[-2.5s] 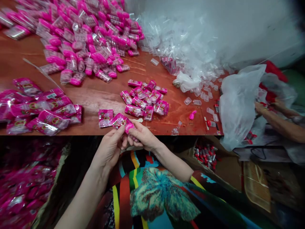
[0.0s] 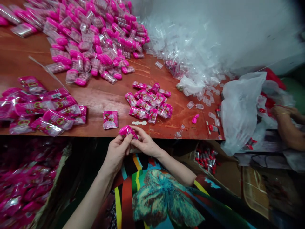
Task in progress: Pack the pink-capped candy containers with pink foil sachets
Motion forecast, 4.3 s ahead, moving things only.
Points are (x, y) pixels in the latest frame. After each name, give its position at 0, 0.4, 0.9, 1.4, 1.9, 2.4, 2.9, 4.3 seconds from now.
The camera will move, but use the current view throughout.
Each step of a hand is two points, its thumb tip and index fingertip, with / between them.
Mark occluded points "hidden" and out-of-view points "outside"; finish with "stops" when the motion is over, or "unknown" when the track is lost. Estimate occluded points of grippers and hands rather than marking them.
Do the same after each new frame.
pink foil sachet: (128, 132) (135, 112) (138, 114) stops
pink foil sachet: (111, 120) (111, 120) (109, 120) (110, 122) (101, 117) (94, 113) (95, 123) (115, 124)
pink-capped candy container: hidden hidden hidden hidden hidden hidden (106, 86) (126, 131)
left hand: (133, 135)/(133, 142) (110, 129)/(115, 131) (108, 127)/(110, 132) (110, 125)/(111, 133) (106, 116)/(106, 129) (94, 113)/(92, 126) (94, 119)/(87, 130) (125, 128)/(127, 137)
right hand: (129, 142)/(127, 128) (132, 115)/(135, 101) (111, 122)/(112, 119) (114, 124)/(110, 114) (108, 117)/(100, 114) (103, 75)/(106, 77) (103, 91)/(104, 85) (128, 133)/(125, 124)

